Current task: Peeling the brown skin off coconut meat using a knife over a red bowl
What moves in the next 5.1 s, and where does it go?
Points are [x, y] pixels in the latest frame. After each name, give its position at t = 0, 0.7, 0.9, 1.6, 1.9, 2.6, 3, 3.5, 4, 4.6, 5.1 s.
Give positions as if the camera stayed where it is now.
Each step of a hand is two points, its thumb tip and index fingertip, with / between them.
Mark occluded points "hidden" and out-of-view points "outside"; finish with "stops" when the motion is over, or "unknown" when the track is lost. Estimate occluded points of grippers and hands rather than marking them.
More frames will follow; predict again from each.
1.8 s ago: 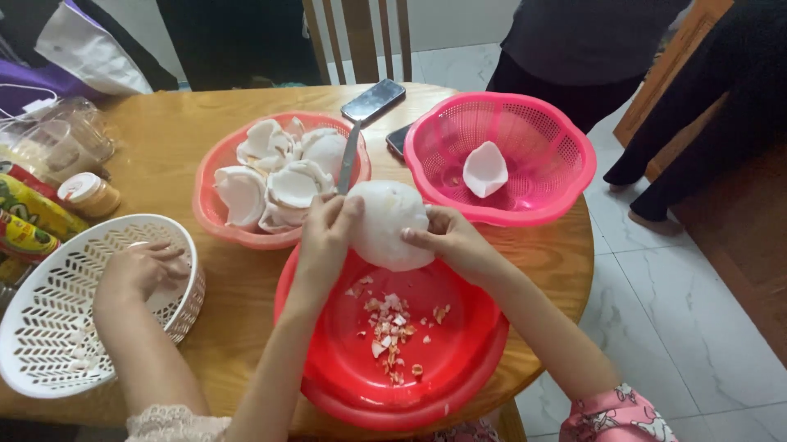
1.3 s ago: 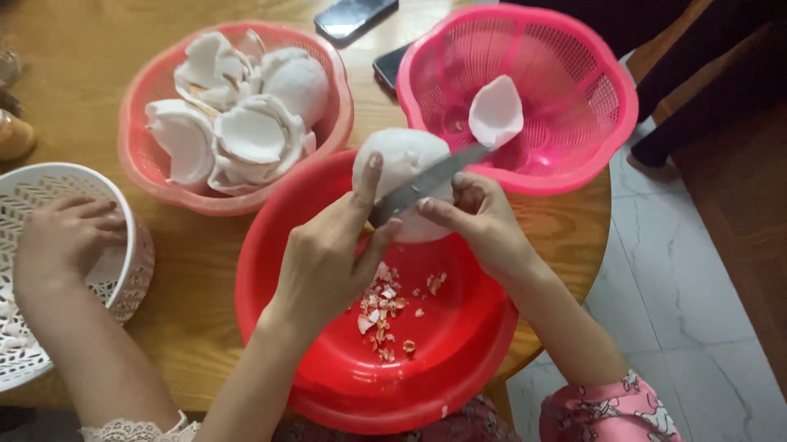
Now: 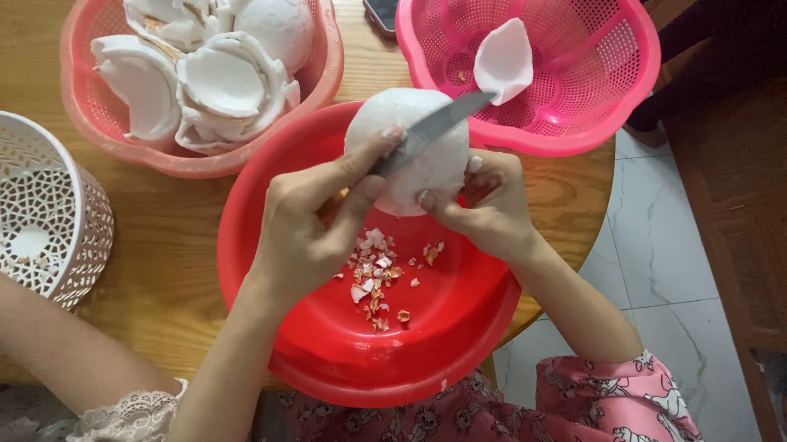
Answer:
large rounded piece of white coconut meat: [408, 150] [412, 147] [408, 146] [397, 152] [389, 168] [415, 148] [413, 151] [409, 158] [420, 135] stops
small steel-bladed knife: [412, 142] [424, 161] [414, 143] [423, 184] [415, 161] [367, 117] [323, 108] [340, 107] [415, 148] [427, 158] [426, 160]
left hand: [377, 183]/[387, 134] [387, 186]/[400, 141] [375, 178]/[389, 135] [380, 193]/[409, 149] [375, 178]/[399, 141] [363, 167]/[383, 142] [367, 157]/[361, 153] [329, 161]/[367, 134] [390, 181]/[387, 119] [394, 183]/[401, 125] [391, 181]/[396, 121]
right hand: [419, 192]/[439, 198] [422, 186]/[431, 178] [419, 190]/[429, 181] [407, 193]/[409, 177] [405, 209]/[415, 195] [416, 165]/[417, 138] [431, 156]/[430, 136] [437, 143]/[413, 126] [461, 122]/[439, 110] [440, 169]/[434, 147] [435, 179]/[430, 155]

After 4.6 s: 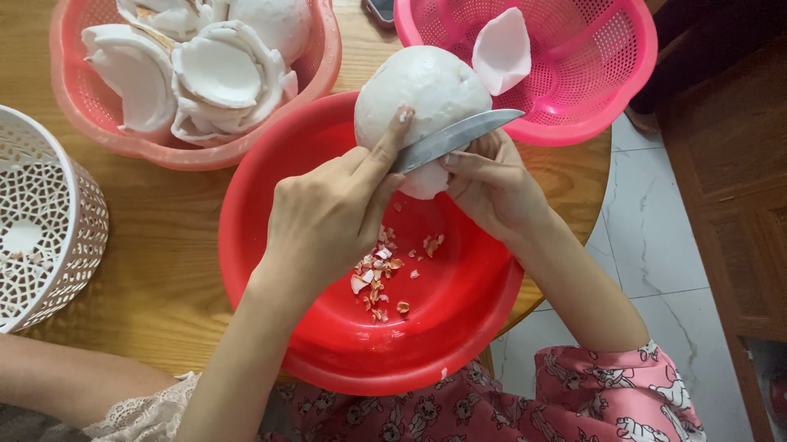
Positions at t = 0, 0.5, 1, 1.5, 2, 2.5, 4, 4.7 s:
large rounded piece of white coconut meat: [422, 117] [419, 121] [421, 120] [423, 121] [421, 130] [420, 127] [421, 129] [409, 155]
small steel-bladed knife: [429, 149] [429, 150] [413, 128] [419, 170] [421, 176] [419, 170] [414, 175] [395, 153]
left hand: [396, 174]/[403, 114] [393, 172]/[399, 111] [374, 157]/[383, 104] [389, 180]/[395, 120] [376, 182]/[401, 130] [381, 178]/[388, 120] [380, 179]/[387, 116] [363, 165]/[359, 101]
right hand: [442, 159]/[437, 137] [438, 169]/[433, 145] [436, 176]/[425, 121] [445, 173]/[437, 105] [444, 180]/[438, 113] [439, 178]/[433, 114] [438, 190]/[442, 144] [424, 209]/[428, 188]

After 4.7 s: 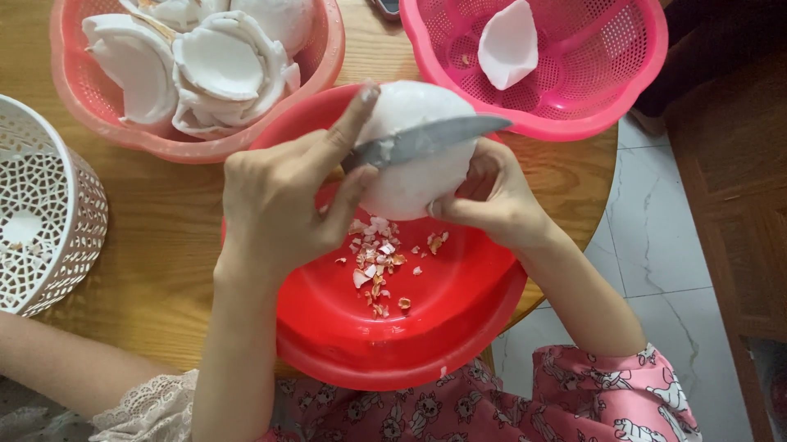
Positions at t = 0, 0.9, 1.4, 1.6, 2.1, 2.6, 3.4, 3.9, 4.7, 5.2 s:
large rounded piece of white coconut meat: [413, 150] [417, 136] [416, 145] [422, 132] [424, 133] [414, 156] [419, 145] [440, 114] [448, 99] [451, 91]
small steel-bladed knife: [400, 147] [417, 162] [408, 158] [420, 169] [419, 168] [403, 149] [411, 162] [369, 71] [425, 140] [445, 148]
left hand: [367, 159]/[363, 93] [379, 169]/[394, 119] [373, 167]/[376, 103] [385, 171]/[393, 110] [385, 176]/[395, 118] [363, 163]/[372, 107] [376, 173]/[382, 107] [339, 124]/[335, 63] [397, 171]/[377, 90] [414, 164]/[411, 103]
right hand: [428, 205]/[432, 183] [433, 196]/[437, 164] [428, 203]/[431, 195] [428, 191]/[444, 166] [425, 191]/[429, 155] [413, 217]/[413, 178] [416, 204]/[415, 177] [458, 146]/[457, 97] [481, 119]/[464, 82] [479, 141]/[456, 108]

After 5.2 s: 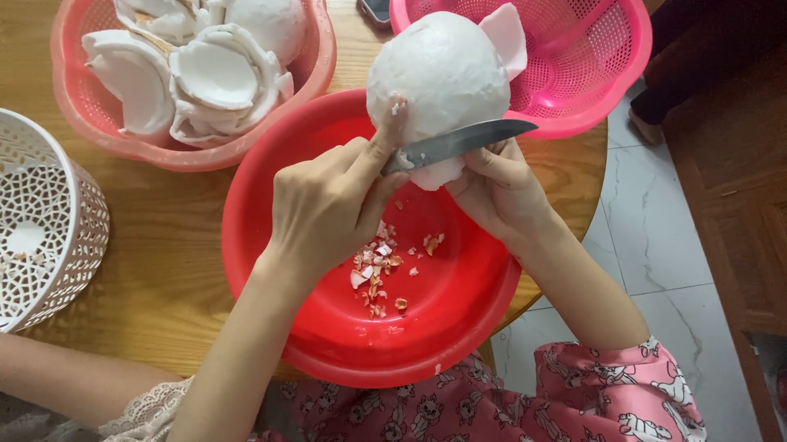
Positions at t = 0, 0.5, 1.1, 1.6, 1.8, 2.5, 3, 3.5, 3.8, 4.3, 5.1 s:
large rounded piece of white coconut meat: [438, 95] [429, 107] [409, 165] [443, 237] [443, 234] [451, 229] [444, 232] [440, 238] [444, 231] [452, 226] [448, 234]
small steel-bladed knife: [433, 150] [428, 132] [382, 147] [438, 277] [439, 279] [445, 285] [445, 277] [441, 271] [444, 278] [450, 284] [447, 287]
left hand: [403, 166]/[398, 107] [388, 155]/[387, 103] [357, 177]/[321, 105] [411, 288]/[399, 225] [409, 284]/[413, 237] [409, 283]/[420, 240] [406, 281]/[420, 247] [395, 275]/[416, 257] [406, 286]/[417, 246] stops
right hand: [466, 142]/[443, 111] [459, 140]/[433, 98] [436, 193]/[411, 141] [476, 287]/[432, 215] [474, 271]/[441, 228] [491, 275]/[464, 224] [479, 273]/[451, 227] [472, 279]/[437, 252] [477, 277]/[449, 226] [465, 288]/[441, 238] [463, 298]/[449, 231]

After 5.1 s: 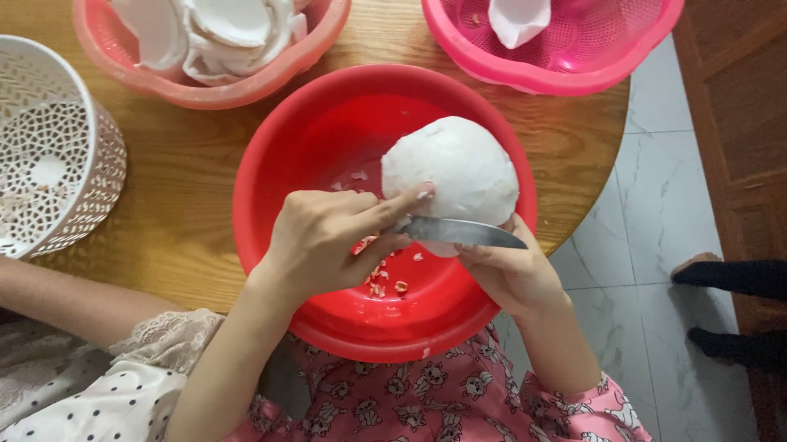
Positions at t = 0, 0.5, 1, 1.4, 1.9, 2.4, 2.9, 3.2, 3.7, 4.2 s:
large rounded piece of white coconut meat: [450, 182] [454, 179] [445, 190] [446, 193] [440, 194] [445, 184] [446, 183] [448, 180] [449, 182] [446, 187]
small steel-bladed knife: [444, 230] [449, 224] [439, 214] [434, 197] [436, 229] [448, 245] [449, 249] [448, 243] [449, 249] [448, 233]
left hand: [405, 224]/[422, 186] [405, 221]/[426, 192] [400, 215]/[415, 182] [391, 203]/[407, 175] [406, 231]/[415, 178] [410, 234]/[438, 206] [414, 241]/[440, 208] [411, 232]/[439, 207] [418, 244]/[442, 212] [411, 230]/[428, 188]
right hand: [460, 244]/[452, 181] [465, 233]/[454, 178] [456, 247]/[441, 214] [459, 254]/[444, 204] [485, 216]/[445, 181] [484, 204]/[454, 176] [489, 202]/[457, 175] [487, 205]/[449, 181] [489, 204]/[454, 184] [485, 210]/[456, 193]

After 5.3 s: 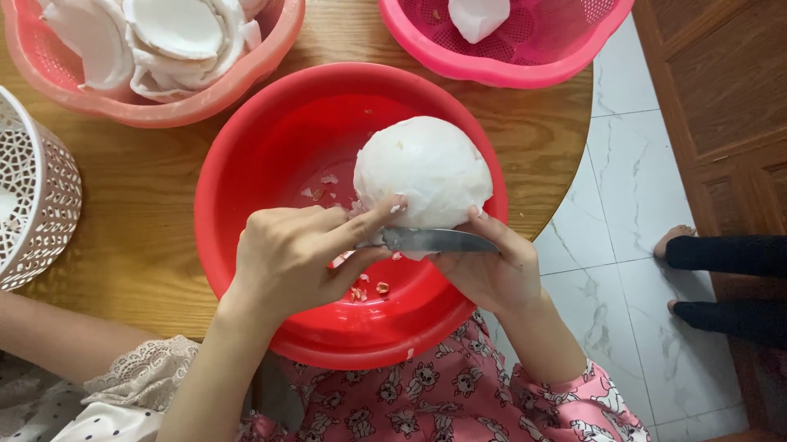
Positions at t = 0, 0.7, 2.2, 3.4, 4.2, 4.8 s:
large rounded piece of white coconut meat: [422, 180] [415, 195] [416, 192] [415, 201] [412, 207] [417, 199]
small steel-bladed knife: [418, 239] [416, 213] [417, 235] [429, 258] stops
left hand: [382, 237]/[396, 198] [379, 224]/[389, 187] [385, 236]/[386, 184] [396, 254]/[411, 215] [386, 245]/[407, 214] [393, 248]/[410, 219]
right hand: [470, 208]/[413, 190] [459, 224]/[421, 206] [459, 234]/[424, 198] [401, 265]/[389, 235] [397, 274]/[388, 261] [398, 269]/[394, 263]

